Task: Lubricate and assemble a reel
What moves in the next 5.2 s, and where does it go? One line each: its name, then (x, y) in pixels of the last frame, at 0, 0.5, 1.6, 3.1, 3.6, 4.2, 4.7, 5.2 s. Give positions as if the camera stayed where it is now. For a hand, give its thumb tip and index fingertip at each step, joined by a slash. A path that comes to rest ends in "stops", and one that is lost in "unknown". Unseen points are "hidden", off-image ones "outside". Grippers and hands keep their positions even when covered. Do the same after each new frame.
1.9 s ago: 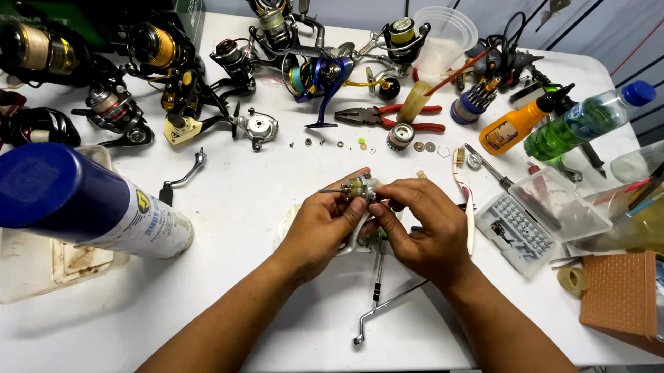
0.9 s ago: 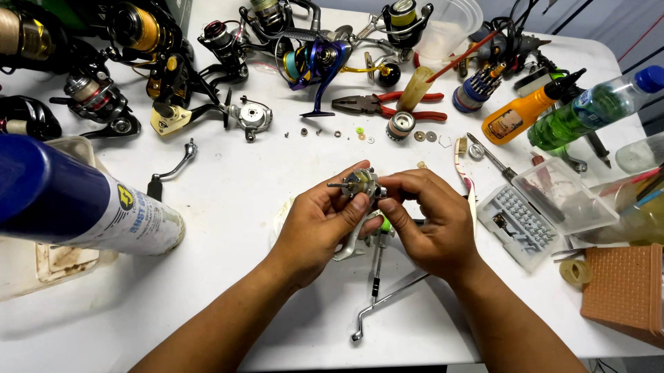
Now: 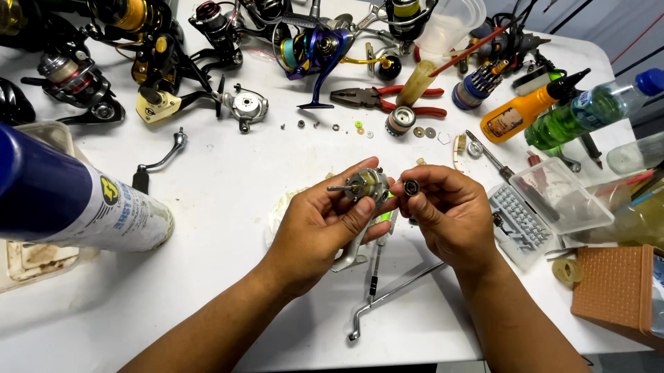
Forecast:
small round metal cap: (411, 188) (386, 196) (391, 201) (389, 198) (390, 202) (387, 205) hidden hidden
right hand: (413, 201)/(406, 175) (387, 203)/(391, 184) (384, 207)/(394, 195) (388, 212)/(403, 187) (387, 211)/(395, 188) (387, 211)/(397, 195) (386, 206)/(389, 198) (386, 203)/(384, 199)

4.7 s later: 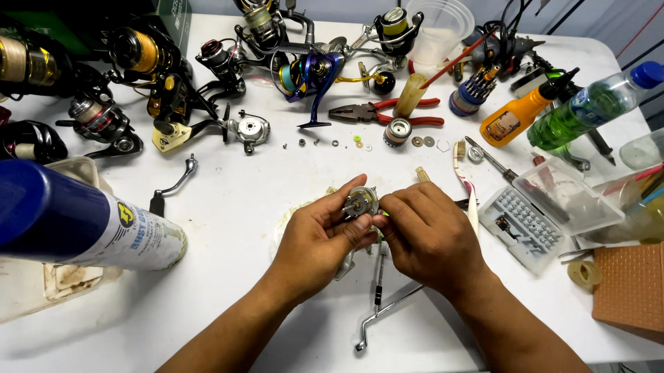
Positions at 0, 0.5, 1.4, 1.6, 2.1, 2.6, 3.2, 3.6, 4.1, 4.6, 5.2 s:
silver reel body: (360, 204) (358, 204) (354, 203) (353, 203) (353, 207) (306, 168) (297, 164) (294, 158) (300, 161) (307, 167) (309, 169)
white tissue: hidden hidden hidden hidden hidden (322, 240) (344, 212) (372, 188) (392, 179) (400, 236) (416, 214)
twisted yellowish tissue: hidden hidden hidden hidden hidden (345, 208) (383, 179) stops
left hand: (369, 221)/(364, 177) (366, 219)/(364, 170) (362, 216)/(357, 168) (360, 217)/(358, 168) (360, 219)/(360, 167) (313, 173)/(296, 128) (300, 167)/(285, 122) (295, 162)/(283, 120) (300, 167)/(291, 125) (307, 175)/(297, 132) (310, 176)/(298, 132)
right hand: (378, 215)/(382, 207) (379, 211)/(378, 208) (368, 208)/(369, 203) (366, 211)/(367, 204) (368, 215)/(367, 216) (347, 228)/(343, 196) (365, 203)/(345, 197) (385, 183)/(374, 174) (404, 181)/(402, 164) (408, 245)/(400, 231) (424, 214)/(423, 204)

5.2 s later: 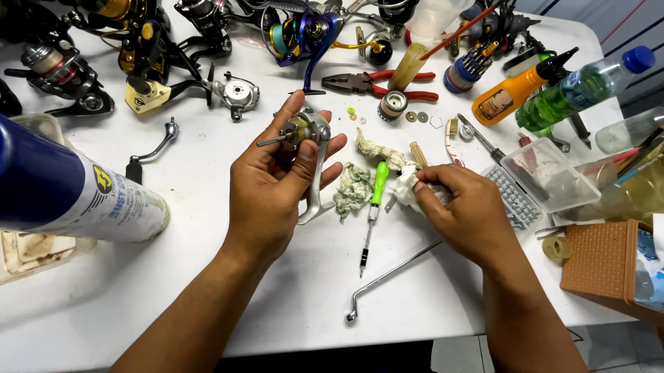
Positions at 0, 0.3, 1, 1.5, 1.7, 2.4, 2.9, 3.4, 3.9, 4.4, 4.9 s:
silver reel body: (310, 137) (314, 138) (331, 147) (369, 135) (398, 115) (406, 111) (376, 133) (370, 139) (357, 140) stops
crank handle with black knob: (155, 151) (155, 151) (155, 151) (155, 151) (155, 151) (251, 153) (343, 155) (344, 157) (325, 197) (331, 154) (326, 194)
white tissue: (411, 190) (388, 199) (394, 205) stops
left hand: (313, 143)/(298, 96) (317, 146)/(304, 100) (329, 157)/(322, 115) (250, 143)/(238, 111) (205, 148)/(199, 115) (221, 146)/(232, 90) (336, 157)/(343, 137) (341, 159)/(346, 144) (329, 151)/(332, 141) (336, 154)/(326, 133) (331, 151)/(328, 144)
right hand: (419, 189)/(418, 180) (396, 205)/(397, 197) (344, 226)/(344, 186) (415, 159)/(396, 169) (470, 123)/(448, 134) (496, 114)/(468, 133) (459, 134)/(434, 155) (444, 156)/(418, 177) (399, 204)/(378, 213) (402, 205)/(377, 220) (394, 213)/(372, 219)

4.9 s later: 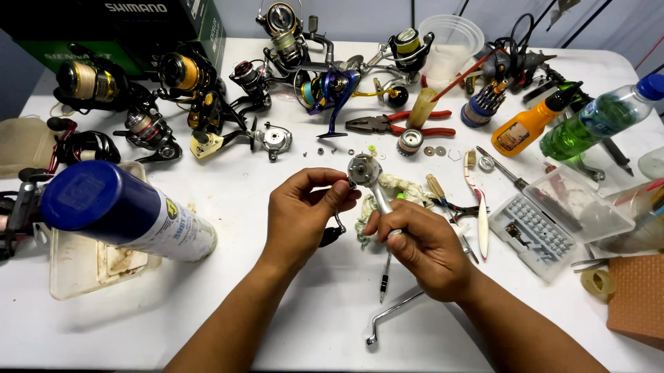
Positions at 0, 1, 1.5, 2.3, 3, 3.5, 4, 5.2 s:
silver reel body: (365, 174) (378, 163) (377, 167) (388, 160) (381, 166) (384, 169) (396, 157) (387, 167)
crank handle with black knob: (338, 220) (345, 197) (332, 184) (353, 186) (337, 180) (343, 184) (360, 188) (347, 187)
left hand: (346, 184)/(344, 178) (349, 228)/(347, 162) (325, 179)/(321, 154) (344, 185)/(341, 183) (324, 179)/(317, 173) (326, 178)/(324, 178) (358, 203)/(352, 201) (331, 184)/(328, 187)
right hand: (392, 234)/(378, 241) (411, 220)/(396, 229) (417, 227)/(404, 234) (438, 222)/(418, 229) (413, 210)/(397, 228) (427, 214)/(405, 230) (424, 203)/(404, 217) (429, 207)/(408, 225)

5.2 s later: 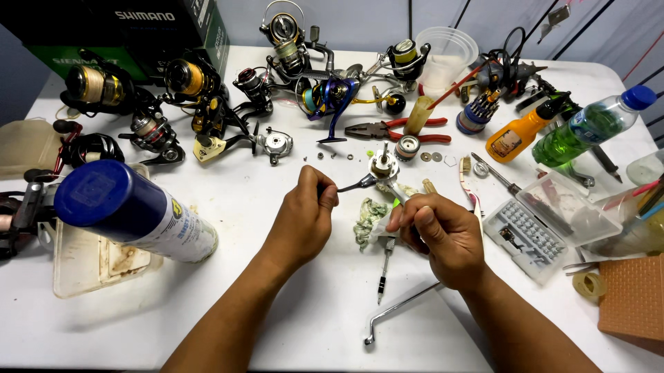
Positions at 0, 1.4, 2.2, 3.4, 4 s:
silver reel body: (385, 170) (381, 174) (392, 161) (396, 160) (383, 168)
left hand: (331, 186)/(328, 189) (324, 178)/(320, 180) (355, 206)/(350, 207) (352, 201)/(347, 197) (334, 188)/(330, 179)
right hand: (425, 208)/(405, 225) (417, 208)/(399, 226) (414, 202)/(397, 214) (424, 206)/(405, 218) (406, 203)/(388, 218)

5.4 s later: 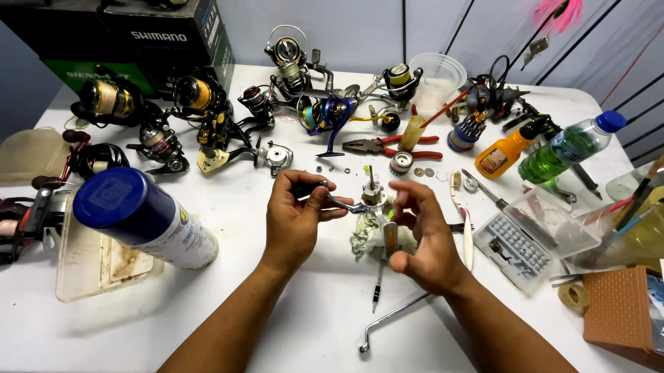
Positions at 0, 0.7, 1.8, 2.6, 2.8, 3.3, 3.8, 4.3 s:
silver reel body: (375, 200) (392, 220) (412, 211) (405, 213) (406, 213) (409, 215) (397, 226) (402, 239)
crank handle with black knob: (333, 200) (346, 212) (367, 224) (363, 225) (363, 223) (366, 227) (352, 221) (358, 226)
left hand: (321, 186)/(317, 182) (336, 194)/(333, 191) (365, 232)/(358, 231) (359, 217)/(358, 238) (362, 226)/(357, 237) (378, 246)/(369, 219) (363, 215)/(354, 217) (366, 209)/(359, 216)
right hand: (397, 267)/(393, 182) (381, 287)/(376, 201) (402, 270)/(401, 192) (384, 269)/(391, 193) (384, 272)/(393, 193) (394, 267)/(397, 196) (388, 285)/(385, 204) (413, 207)/(397, 217)

